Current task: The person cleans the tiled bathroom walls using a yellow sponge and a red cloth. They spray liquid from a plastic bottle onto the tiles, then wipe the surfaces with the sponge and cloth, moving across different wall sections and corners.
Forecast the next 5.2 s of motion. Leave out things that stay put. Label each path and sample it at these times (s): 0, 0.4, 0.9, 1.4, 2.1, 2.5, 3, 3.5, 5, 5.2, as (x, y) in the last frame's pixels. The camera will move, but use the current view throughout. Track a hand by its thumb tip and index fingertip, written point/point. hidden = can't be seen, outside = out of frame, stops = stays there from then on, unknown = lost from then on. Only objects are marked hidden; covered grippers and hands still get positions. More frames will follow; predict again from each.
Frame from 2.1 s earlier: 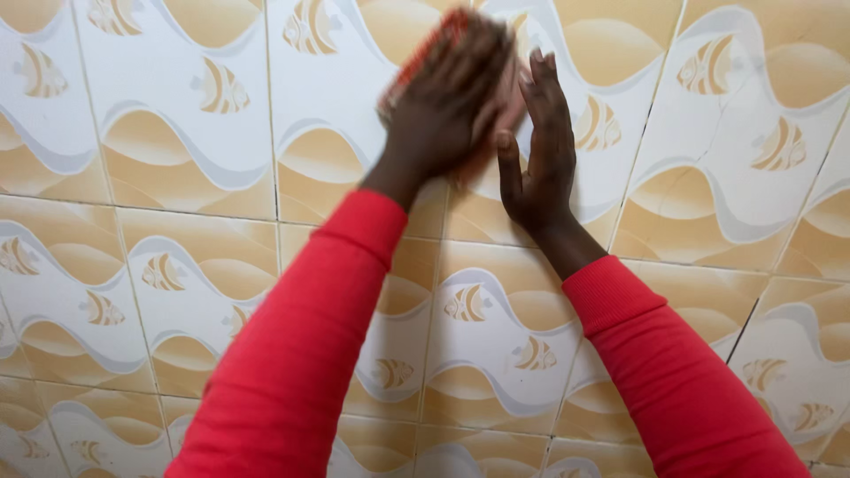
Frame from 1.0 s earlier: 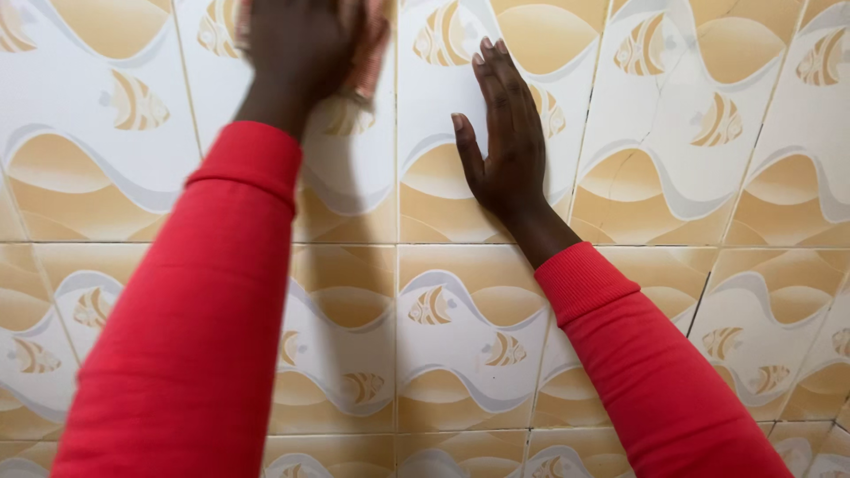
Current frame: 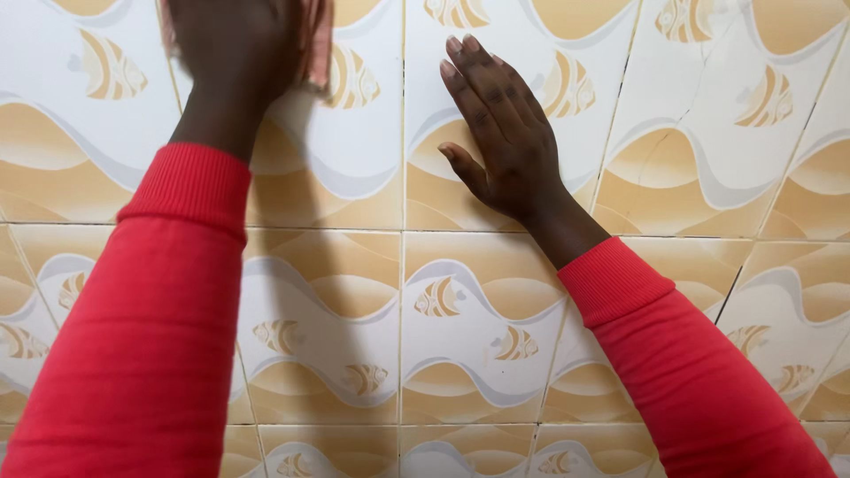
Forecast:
red-orange cleaning cloth: (252, 27) (342, 184) (241, 95) (411, 223) (330, 405) (303, 115) (403, 372) (380, 85) (596, 380) (588, 247)
left hand: outside (379, 178)/(334, 109) (288, 90)/(203, 2) (460, 219)/(428, 150) (351, 373)/(284, 343) (352, 121)/(293, 40) (448, 374)/(429, 320) (449, 87)/(402, 7) (631, 415)/(675, 358) (635, 290)/(676, 215)
right hand: (428, 140)/(439, 62) (375, 113)/(382, 1) (486, 210)/(497, 131) (492, 184)/(486, 119) (506, 195)/(487, 148) (527, 201)/(517, 158) (578, 236)/(552, 204) (605, 304)/(630, 232) (721, 381)/(821, 333) (697, 386)/(784, 331)

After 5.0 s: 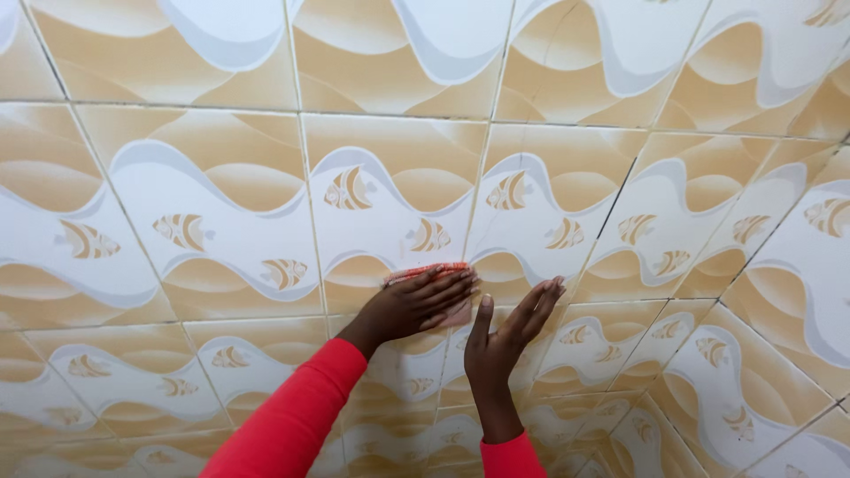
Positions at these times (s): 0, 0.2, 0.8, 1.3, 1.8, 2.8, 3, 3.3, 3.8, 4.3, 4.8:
red-orange cleaning cloth: (432, 291) (427, 211) (438, 291) (442, 106) (472, 287) (604, 299) (536, 293) (460, 317) (570, 291) (550, 271) (487, 252)
left hand: (450, 312)/(477, 281) (453, 240)/(479, 198) (462, 306)/(476, 275) (477, 134)/(470, 72) (488, 314)/(506, 283) (435, 286)/(450, 256) (434, 280)/(446, 251) (424, 274)/(444, 250) (415, 283)/(436, 260) (382, 286)/(401, 262) (397, 278)/(402, 258)
right hand: (483, 295)/(537, 274) (478, 298)/(528, 271) (483, 295)/(507, 270) (477, 299)/(500, 271) (490, 303)/(511, 279) (586, 288)/(626, 290) (516, 300)/(553, 291) (443, 323)/(471, 299) (546, 289)/(583, 282) (518, 275)/(552, 252) (458, 261)/(485, 232)

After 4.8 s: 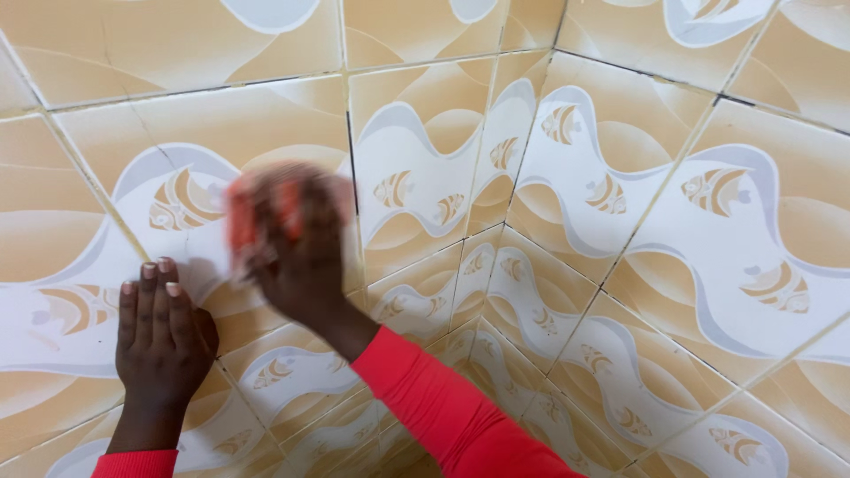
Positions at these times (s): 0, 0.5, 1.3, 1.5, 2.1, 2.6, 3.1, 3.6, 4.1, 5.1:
red-orange cleaning cloth: (288, 219) (429, 85) outside outside outside (306, 130) outside (307, 64) outside outside
left hand: (191, 300)/(174, 274) (317, 163)/(292, 97) outside outside outside (280, 20)/outside (242, 16)/outside (308, 67)/outside (371, 54)/outside (393, 38)/outside
right hand: (257, 244)/(269, 194) (408, 111)/(431, 66) outside outside outside (274, 178)/(261, 83) outside (280, 92)/outside unknown

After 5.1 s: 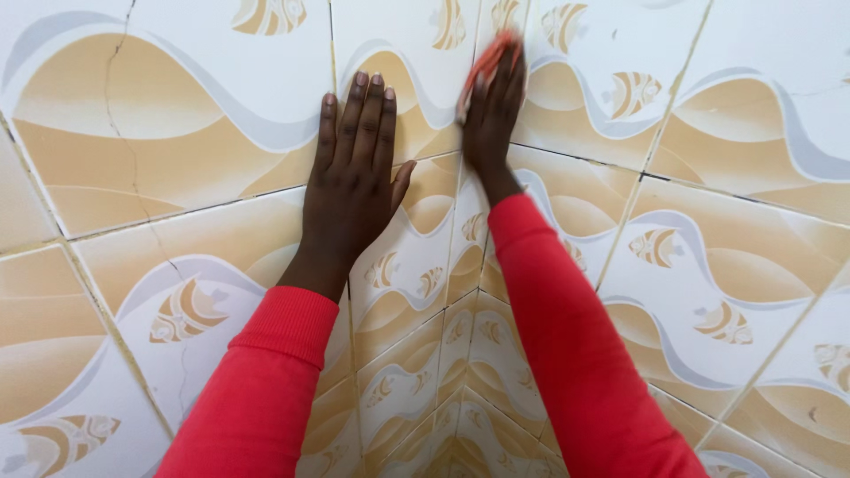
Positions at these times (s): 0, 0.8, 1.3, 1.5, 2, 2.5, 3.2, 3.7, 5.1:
red-orange cleaning cloth: (490, 77) (455, 129) (475, 278) (468, 272) (256, 382) (343, 266) (429, 245) (148, 379) (288, 163)
left hand: (414, 161)/(384, 90) (360, 222)/(353, 170) (246, 404)/(201, 374) (199, 427)/(137, 405) (144, 443)/(64, 428) outside/(59, 448) outside/(56, 455) outside/(30, 465) outside
right hand: (481, 84)/(511, 49) (429, 148)/(459, 103) (454, 288)/(477, 263) (453, 279)/(477, 260) (232, 401)/(235, 364) (322, 279)/(353, 249) (413, 241)/(445, 224) (121, 402)/(112, 363) (250, 169)/(287, 135)

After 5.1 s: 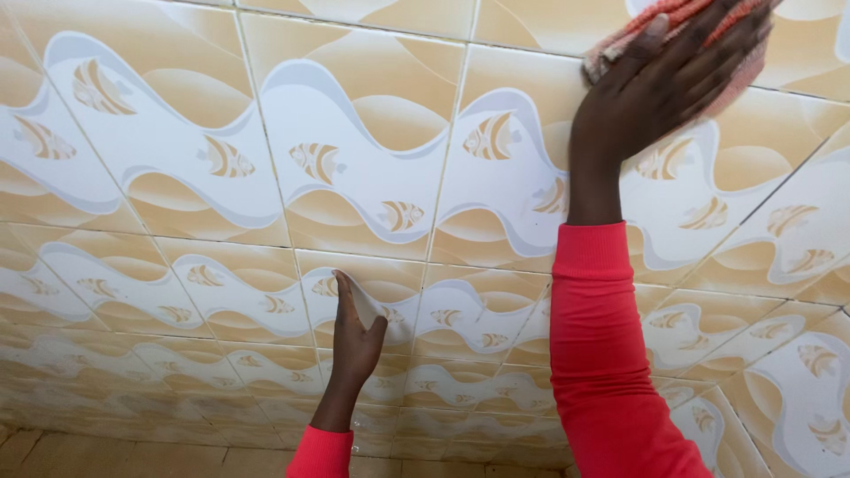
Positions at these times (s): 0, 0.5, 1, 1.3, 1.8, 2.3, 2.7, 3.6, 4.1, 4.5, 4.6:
red-orange cleaning cloth: (684, 46) (361, 256) (354, 29) (319, 283) (378, 148) (387, 312) (340, 204) (327, 244) (359, 322) (414, 281) (439, 227)
left hand: (380, 314)/(333, 273) (350, 302)/(299, 276) (300, 298)/(287, 302) (271, 323)/(302, 321) (296, 330)/(330, 331) (303, 315)/(333, 312) (287, 358)/(318, 348) (288, 362)/(319, 354) (294, 359)/(316, 354) (357, 375)/(330, 342) (363, 364)/(344, 328)
right hand: (633, 47)/(704, 7) (341, 267)/(319, 239) (296, 46)/(306, 1) (312, 299)/(280, 281) (356, 175)/(350, 135) (378, 324)/(352, 311) (319, 230)/(313, 191) (307, 259)/(293, 229) (349, 336)/(328, 319) (393, 290)/(387, 263) (412, 245)/(415, 215)

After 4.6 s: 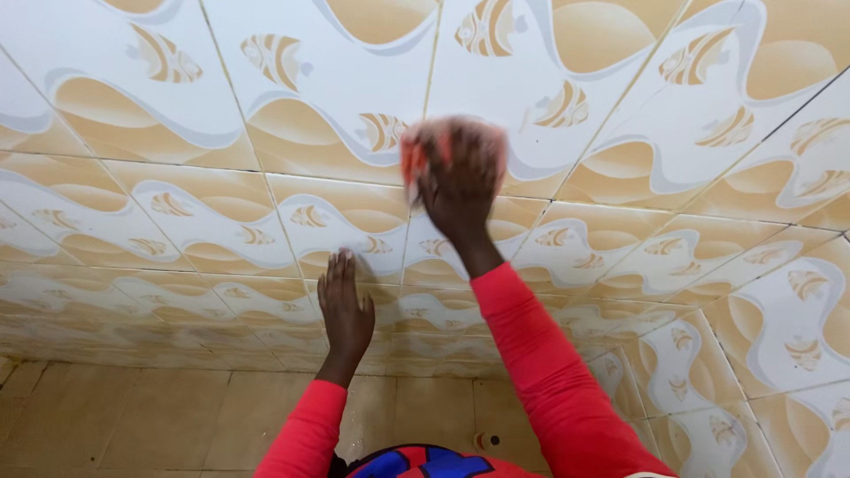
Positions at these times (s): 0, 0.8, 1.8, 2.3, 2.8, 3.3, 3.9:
red-orange cleaning cloth: (453, 159) (452, 236) (508, 189) (506, 269) (525, 170) (540, 302) (499, 258)
left hand: (367, 295)/(349, 259) (420, 231)/(437, 205) (419, 222)/(438, 205) (420, 218)/(437, 201) (429, 241)/(423, 210) (452, 273)/(440, 236) (483, 288)/(475, 252)
right hand: (423, 178)/(429, 145) (438, 244)/(439, 214) (472, 195)/(518, 180) (499, 263)/(530, 269) (497, 176)/(546, 170) (553, 286)/(566, 293) (462, 267)/(492, 253)

